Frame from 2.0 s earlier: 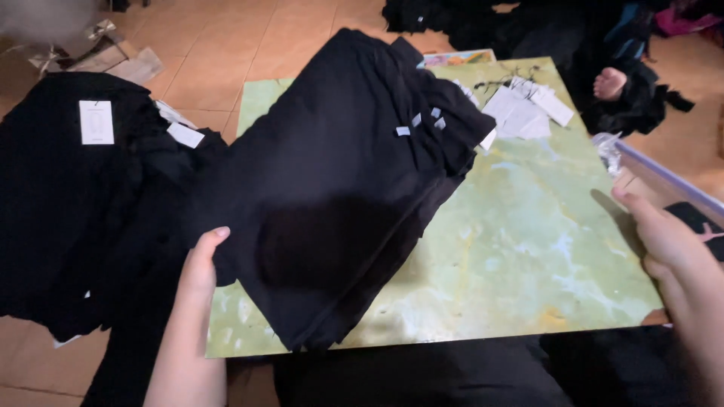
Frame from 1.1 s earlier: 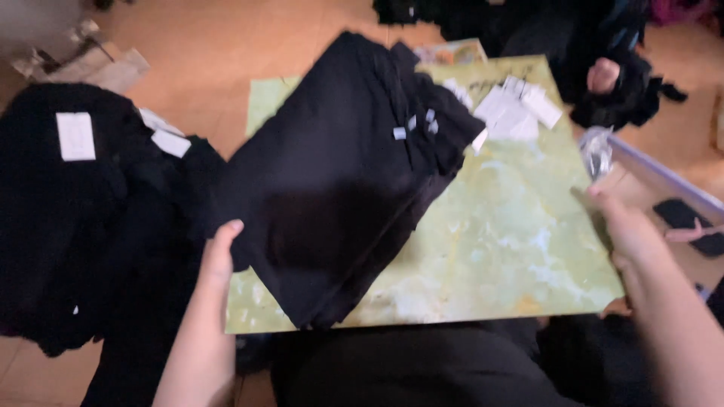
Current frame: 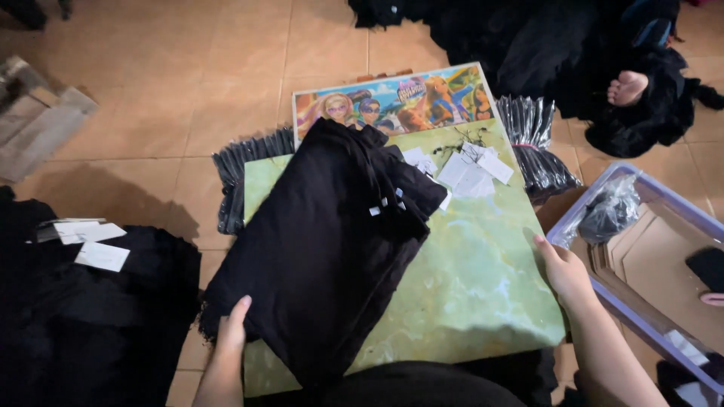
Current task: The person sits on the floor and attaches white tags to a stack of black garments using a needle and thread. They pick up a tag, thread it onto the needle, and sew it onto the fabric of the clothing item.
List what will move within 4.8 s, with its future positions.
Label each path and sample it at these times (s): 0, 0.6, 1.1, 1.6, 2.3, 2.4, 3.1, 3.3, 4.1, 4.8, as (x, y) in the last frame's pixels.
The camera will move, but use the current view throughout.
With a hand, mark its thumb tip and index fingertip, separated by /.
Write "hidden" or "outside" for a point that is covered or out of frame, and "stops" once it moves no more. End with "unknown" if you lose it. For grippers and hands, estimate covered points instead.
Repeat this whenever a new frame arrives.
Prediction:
stack of black garments: (322, 249) (338, 237) (334, 227) (331, 213) stops
left hand: (247, 299)/(243, 294) (266, 194)/(264, 177) (401, 185)/(407, 175) (397, 181)/(407, 188) (397, 179)/(410, 178) (397, 178)/(411, 174) (385, 185)/(379, 187) (385, 185)/(377, 190) (381, 195)/(385, 191) (411, 185)/(408, 180)
right hand: (537, 236)/(536, 250) (484, 151)/(479, 154) (463, 159)/(455, 159) (418, 185)/(414, 171) (421, 187)/(423, 184) (434, 178)/(434, 187) (442, 167)/(444, 163) (403, 195)/(403, 183) (396, 201)/(401, 198) (421, 180)/(428, 183)

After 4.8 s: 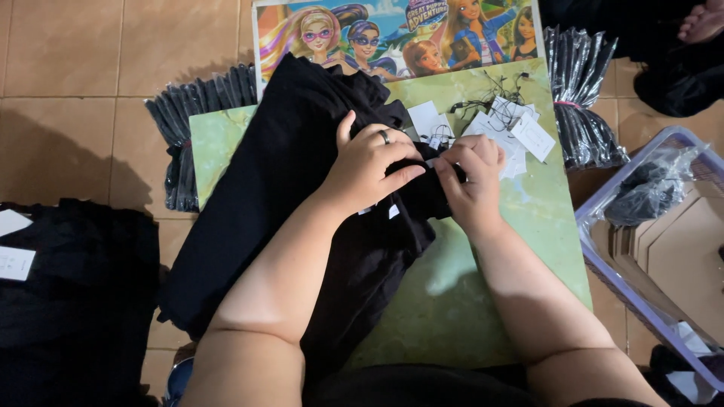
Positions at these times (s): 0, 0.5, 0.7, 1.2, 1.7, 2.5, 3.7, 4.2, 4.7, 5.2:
white hang tag with black string: (533, 136) (527, 135) (527, 136) (475, 162) (444, 171) (450, 169) (475, 171) hidden hidden hidden
left hand: (420, 167)/(416, 158) (411, 161)/(407, 160) (411, 164)/(408, 160) (433, 171)/(431, 114) (447, 198)/(442, 168) (425, 160)/(429, 172) (421, 158)/(424, 162) (422, 158)/(432, 151) (420, 159)/(431, 114) (412, 168)/(411, 146)
right hand: (435, 160)/(443, 163) (507, 134)/(526, 118) (515, 130)/(525, 122) (480, 144)/(469, 149) (456, 160)/(445, 159) (465, 150)/(459, 141) (516, 130)/(507, 136) (444, 161)/(442, 156) (426, 164)/(426, 157) (439, 153)/(439, 155)

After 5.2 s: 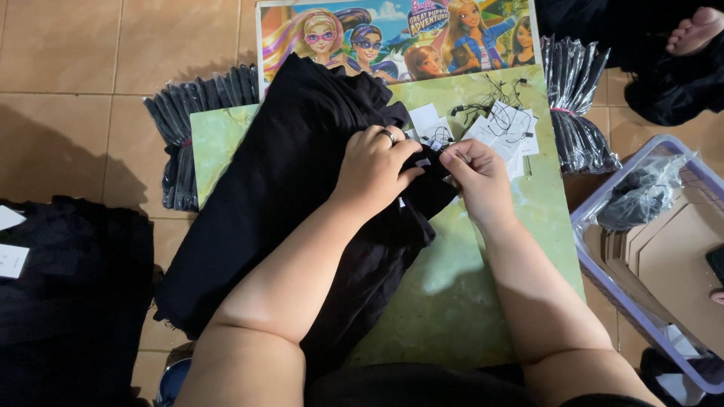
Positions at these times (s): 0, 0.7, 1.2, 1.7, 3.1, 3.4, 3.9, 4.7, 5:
left hand: (416, 171)/(415, 149) (425, 156)/(422, 155) (421, 155)/(421, 153) (424, 160)/(422, 158) (418, 175)/(418, 169) (420, 175)/(419, 168) (416, 168)/(413, 165) (427, 160)/(423, 156) (425, 155)/(422, 154)
right hand: (442, 156)/(443, 158) (433, 165)/(435, 163) (434, 165)/(435, 161) (431, 169)/(433, 167) (430, 177)/(434, 173) (427, 179)/(431, 175) (432, 173)/(429, 164) (456, 162)/(435, 154) (451, 163)/(455, 161)

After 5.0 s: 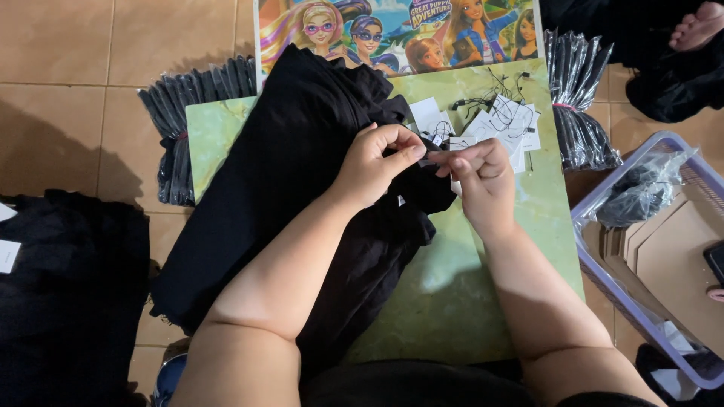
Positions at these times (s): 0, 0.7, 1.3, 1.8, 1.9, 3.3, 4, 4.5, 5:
left hand: (427, 149)/(424, 148) (430, 151)/(427, 148) (434, 154)/(430, 151) (433, 154)/(430, 151) (434, 154)/(431, 151) (434, 162)/(432, 158) (384, 117)/(395, 110) (429, 162)/(431, 148) (432, 162)/(429, 153)
right hand: (453, 157)/(457, 156) (437, 161)/(438, 157) (442, 161)/(450, 153) (441, 161)/(451, 155) (441, 161)/(451, 155) (436, 164)/(438, 161) (395, 223)/(410, 195) (456, 156)/(453, 166) (515, 125)/(513, 125)

